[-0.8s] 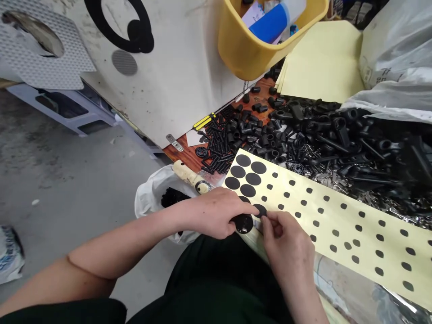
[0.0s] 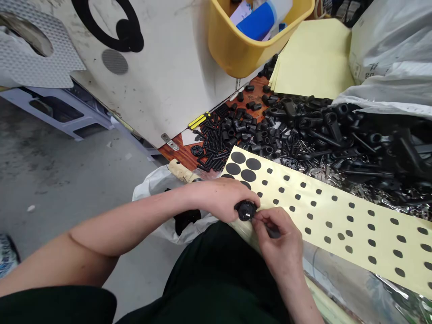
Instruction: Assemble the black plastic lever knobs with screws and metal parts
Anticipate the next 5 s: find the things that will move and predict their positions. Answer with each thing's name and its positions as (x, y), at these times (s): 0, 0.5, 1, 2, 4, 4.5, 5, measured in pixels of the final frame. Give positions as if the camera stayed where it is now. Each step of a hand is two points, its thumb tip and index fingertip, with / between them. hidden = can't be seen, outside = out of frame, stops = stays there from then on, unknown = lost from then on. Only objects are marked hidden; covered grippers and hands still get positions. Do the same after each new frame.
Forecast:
black plastic lever knob: (246, 211) (283, 218) (308, 228) (313, 231) (215, 260) hidden hidden
round black adhesive pad: (291, 215) (329, 226) (339, 236) (325, 232) (213, 267) hidden hidden
left hand: (231, 211)/(259, 211) (293, 234)/(298, 209) (315, 241)/(317, 221) (315, 240)/(319, 226) (214, 276)/(229, 256) unknown
right hand: (259, 220)/(256, 223) (331, 237)/(339, 233) (342, 245)/(358, 239) (333, 240)/(348, 235) unknown

